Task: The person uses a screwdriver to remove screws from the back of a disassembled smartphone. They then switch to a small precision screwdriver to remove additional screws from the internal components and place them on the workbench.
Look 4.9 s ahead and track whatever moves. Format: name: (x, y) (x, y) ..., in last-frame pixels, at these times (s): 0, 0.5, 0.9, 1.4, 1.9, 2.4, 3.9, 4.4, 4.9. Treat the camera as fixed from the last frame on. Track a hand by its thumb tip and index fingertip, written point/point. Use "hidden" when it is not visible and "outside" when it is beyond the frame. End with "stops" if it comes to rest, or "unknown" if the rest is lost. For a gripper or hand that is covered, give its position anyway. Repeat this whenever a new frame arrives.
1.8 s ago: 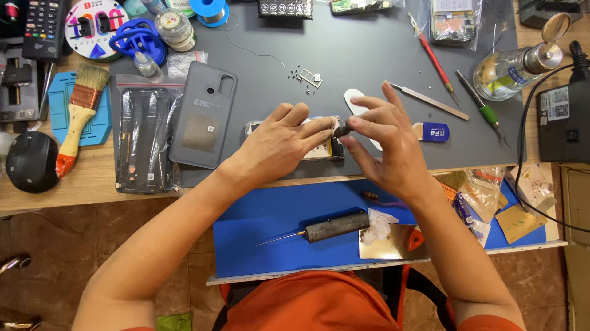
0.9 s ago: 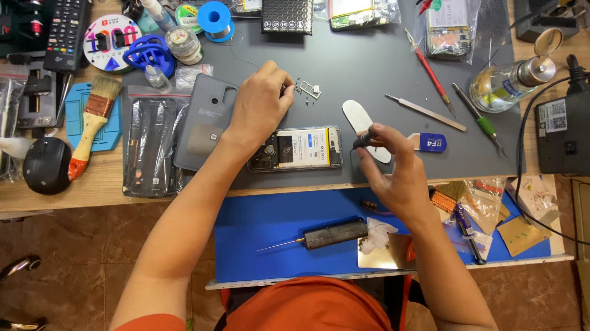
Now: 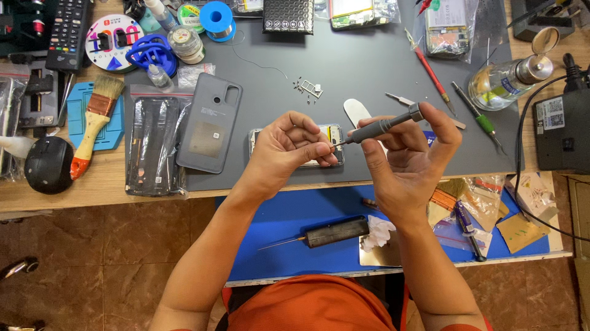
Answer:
gray precision screwdriver: (380, 127) (350, 114) (346, 111) (350, 113) (371, 104) (378, 111) (349, 119) stops
left hand: (327, 148)/(314, 134) (330, 132)/(328, 115) (324, 133)/(335, 102) (323, 130)/(335, 104) (330, 137)/(336, 121) (339, 138)/(339, 133) (287, 89)/(288, 85) (290, 81)/(286, 81) (294, 82)/(293, 83)
right hand: (367, 142)/(420, 111) (346, 123)/(367, 93) (348, 120)/(356, 92) (344, 124)/(360, 94) (362, 117)/(403, 80) (361, 126)/(417, 90) (350, 124)/(359, 105) (351, 127)/(351, 110) (347, 129)/(356, 113)

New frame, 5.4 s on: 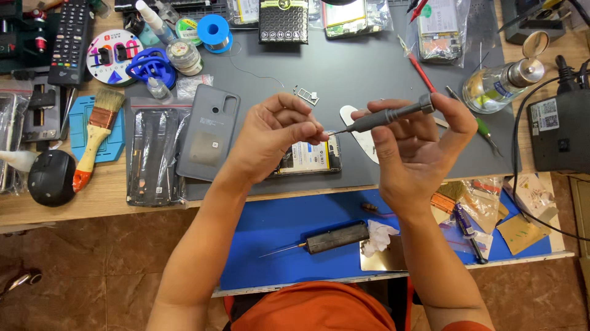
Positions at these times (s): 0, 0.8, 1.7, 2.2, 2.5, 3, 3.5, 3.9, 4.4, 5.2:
gray precision screwdriver: (385, 117) (372, 113) (338, 116) (338, 124) stops
left hand: (314, 126)/(308, 115) (323, 129)/(315, 122) (320, 137)/(328, 116) (314, 135)/(323, 120) (314, 138)/(323, 129) (313, 138)/(322, 129) (285, 104)/(285, 100) (289, 101)/(289, 98) (298, 111)/(295, 111) (318, 161)/(320, 158)
right hand: (380, 127)/(429, 102) (366, 124)/(411, 102) (339, 126)/(345, 98) (332, 129)/(344, 111) (335, 127)/(337, 111) (334, 123)/(344, 105) (331, 123)/(333, 109) (330, 128)/(332, 116) (332, 128)/(346, 115) (332, 125)/(340, 113)

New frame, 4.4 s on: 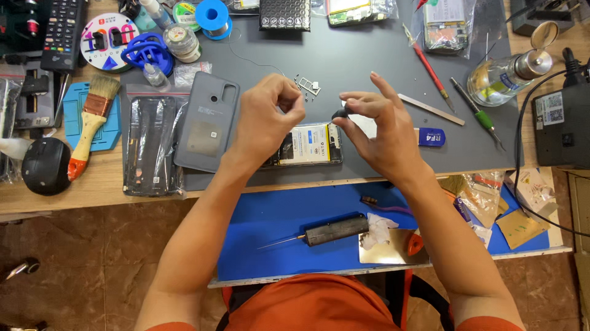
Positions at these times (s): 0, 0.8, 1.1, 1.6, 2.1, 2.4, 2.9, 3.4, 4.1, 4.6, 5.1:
gray precision screwdriver: (341, 114) (338, 111) (369, 103) (394, 145) (390, 151) (365, 132) (347, 125) (372, 124) (393, 133) (375, 141) (361, 138)
left hand: (299, 101)/(296, 101) (319, 153)/(321, 149) (318, 153)/(320, 149) (333, 154)/(325, 148) (332, 151)/(324, 145) (341, 149)/(343, 130) (328, 145)/(339, 113) (336, 145)/(338, 132) (345, 150)/(344, 148) (344, 147)/(340, 149) (339, 149)/(339, 142)
right hand: (333, 118)/(349, 105) (334, 116)/(342, 103) (366, 109)/(401, 83) (392, 152)/(442, 133) (375, 158)/(440, 150) (358, 141)/(389, 117) (347, 135)/(352, 113) (366, 133)/(397, 106) (384, 144)/(439, 120) (372, 155)/(404, 135) (357, 149)/(381, 125)

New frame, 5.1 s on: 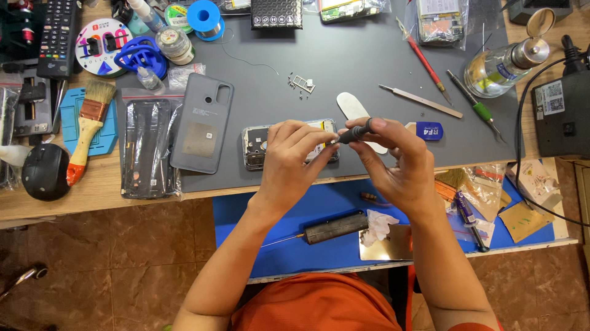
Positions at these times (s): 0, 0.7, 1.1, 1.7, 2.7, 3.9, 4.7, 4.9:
gray precision screwdriver: (354, 133) (347, 121) (342, 121) (347, 125) (402, 137) (390, 144) (363, 132) (353, 130)
left hand: (334, 145)/(334, 138) (320, 148)/(323, 131) (321, 148)/(324, 132) (275, 80)/(278, 77) (317, 134)/(313, 126) (329, 148)/(328, 139) (319, 148)/(314, 117) (306, 144)/(310, 122)
right hand: (351, 144)/(373, 119) (347, 130)/(355, 104) (340, 131)/(343, 106) (352, 132)/(353, 115) (399, 143)/(452, 131) (388, 151)/(433, 142) (355, 143)/(388, 119) (350, 138)/(368, 114)

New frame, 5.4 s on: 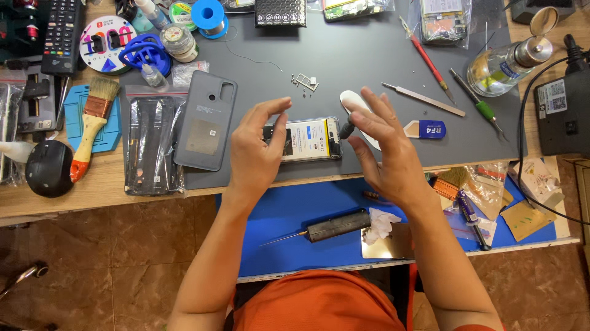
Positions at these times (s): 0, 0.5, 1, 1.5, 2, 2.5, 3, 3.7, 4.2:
gray precision screwdriver: (348, 129) (350, 133) (346, 133) (394, 125) (386, 136) (366, 135) (346, 143) (341, 150) (342, 149)
left hand: (282, 117)/(289, 101) (281, 75)/(285, 72) (290, 72)/(288, 74) (317, 131)/(306, 120) (329, 149)/(324, 140) (332, 154)/(326, 138) (309, 146)/(320, 133) (310, 145)/(320, 135) (302, 124)/(308, 113)
right hand: (347, 135)/(349, 114) (354, 138)/(355, 124) (350, 140)/(353, 124) (391, 134)/(435, 116) (379, 145)/(426, 131) (359, 150)/(398, 128) (346, 153)/(357, 128) (345, 154)/(345, 136) (345, 155)/(344, 142)

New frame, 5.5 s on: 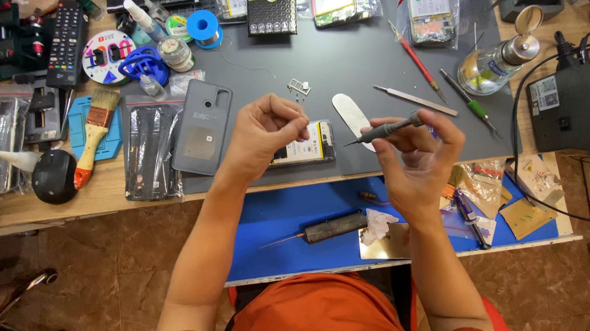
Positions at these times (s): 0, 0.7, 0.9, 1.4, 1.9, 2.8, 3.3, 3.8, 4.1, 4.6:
gray precision screwdriver: (385, 130) (370, 143) (350, 143) (341, 144) (331, 152) (351, 143) (371, 110) (380, 111) stops
opened smartphone with exposed battery: (291, 144) (291, 144) (291, 144) (291, 144) (291, 144) (291, 144) (291, 144) (291, 144) (289, 144) (289, 128)
left hand: (305, 122)/(290, 124) (326, 155)/(316, 147) (326, 162)/(322, 142) (301, 141)/(309, 126) (318, 158)/(323, 151) (320, 159)/(325, 152) (325, 167)/(324, 157) (322, 163)/(319, 142) (309, 161)/(302, 112) (294, 122)/(283, 100)
right hand: (377, 142)/(418, 120) (355, 151)/(410, 133) (349, 158)/(380, 133) (346, 156)/(354, 129) (340, 157)/(337, 140) (352, 150)/(371, 132) (381, 115)/(376, 88) (374, 137)/(370, 117) (363, 147)/(358, 132) (373, 144)/(368, 132)

